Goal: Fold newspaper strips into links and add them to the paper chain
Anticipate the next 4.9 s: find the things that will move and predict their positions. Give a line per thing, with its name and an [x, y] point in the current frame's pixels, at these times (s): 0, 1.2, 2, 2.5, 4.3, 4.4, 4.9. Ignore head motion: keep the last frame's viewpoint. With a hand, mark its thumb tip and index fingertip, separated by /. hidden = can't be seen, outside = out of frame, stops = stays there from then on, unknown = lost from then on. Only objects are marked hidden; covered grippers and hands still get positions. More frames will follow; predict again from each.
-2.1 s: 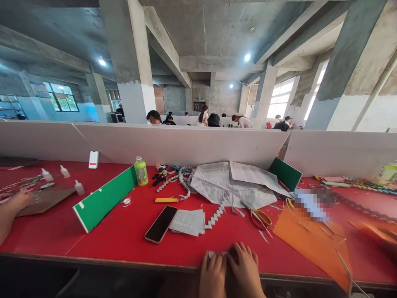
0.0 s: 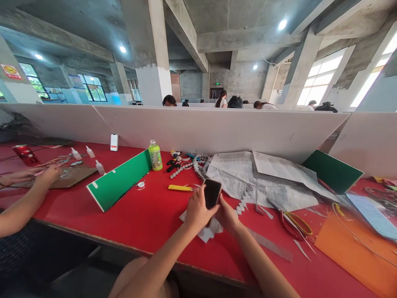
black smartphone in a tan case: [212, 195] [214, 203] [177, 204] hidden [175, 212] stops
left hand: [216, 203]/[206, 184] [207, 206]/[210, 187] [180, 193]/[181, 189] unknown

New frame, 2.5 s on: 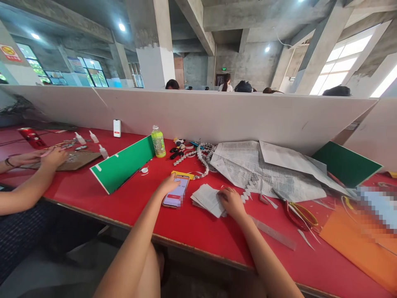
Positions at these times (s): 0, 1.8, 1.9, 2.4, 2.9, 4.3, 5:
right hand: [222, 196]/[217, 195] [222, 197]/[218, 195] [222, 197]/[218, 195] [222, 196]/[217, 195] [222, 196]/[217, 195] [219, 197]/[218, 195] [240, 195]/[235, 192]

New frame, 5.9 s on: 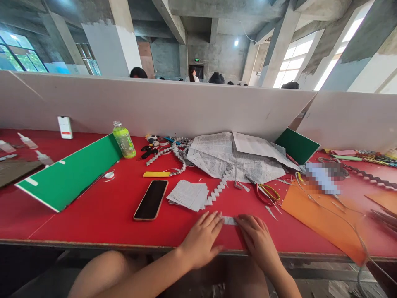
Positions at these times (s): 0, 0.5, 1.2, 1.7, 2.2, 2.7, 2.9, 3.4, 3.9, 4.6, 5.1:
folded newspaper strip: [230, 221] [233, 232] [232, 244] [231, 243] [230, 242] [229, 242] [230, 242] [237, 241] [238, 250] [208, 200] [216, 195]
left hand: [225, 247]/[228, 220] [227, 256]/[225, 232] [222, 245]/[222, 248] [224, 239]/[221, 243] [223, 237]/[223, 240] [222, 237]/[222, 240] [222, 237]/[227, 238] [221, 242]/[231, 241] [224, 255]/[231, 251] [214, 213]/[216, 215] [217, 208]/[219, 214]
right hand: [244, 229]/[233, 218] [247, 250]/[238, 234] [241, 249]/[238, 250] [239, 239]/[238, 243] [240, 238]/[237, 241] [241, 236]/[239, 237] [240, 236]/[239, 236] [250, 235]/[245, 240] [255, 253]/[246, 250] [204, 189]/[207, 186] [218, 178]/[222, 175]

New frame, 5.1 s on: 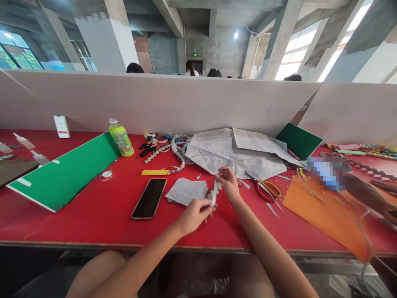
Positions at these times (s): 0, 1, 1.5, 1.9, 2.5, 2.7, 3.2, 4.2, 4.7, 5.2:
folded newspaper strip: [215, 193] [233, 174] [234, 173] [231, 169] [235, 177] [250, 166] [228, 185] [225, 172] stops
left hand: [216, 207]/[218, 212] [237, 182]/[231, 190] [238, 185]/[227, 192] [228, 173]/[227, 183] [238, 182]/[239, 188] [245, 201]/[249, 204] [232, 173]/[232, 177] [224, 169]/[225, 171] [227, 175]/[231, 174] [226, 178]/[232, 171]
right hand: [217, 175]/[220, 172] [234, 163]/[235, 163] [237, 158]/[239, 157] [237, 159]/[239, 158] [231, 163]/[239, 172] [249, 155]/[249, 164] [228, 165]/[232, 172] [230, 177]/[228, 175] [227, 172]/[228, 179] [225, 174]/[229, 180]

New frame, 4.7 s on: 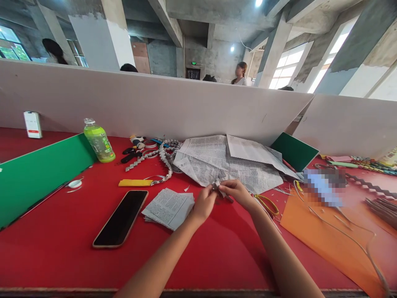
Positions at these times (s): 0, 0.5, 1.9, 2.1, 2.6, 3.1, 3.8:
folded newspaper strip: [216, 188] [217, 188] [217, 187] [215, 187] [210, 188] [208, 187] [213, 179]
left hand: [219, 189]/[224, 188] [218, 193]/[225, 184] [218, 184]/[221, 178] [216, 182]/[221, 180] [208, 177]/[213, 181] [207, 177]/[209, 183] [209, 178]/[210, 176]
right hand: [219, 186]/[220, 195] [217, 189]/[222, 195] [217, 187]/[216, 193] [216, 187]/[215, 194] [210, 195]/[208, 193] [209, 194]/[216, 197] [218, 183]/[219, 180]

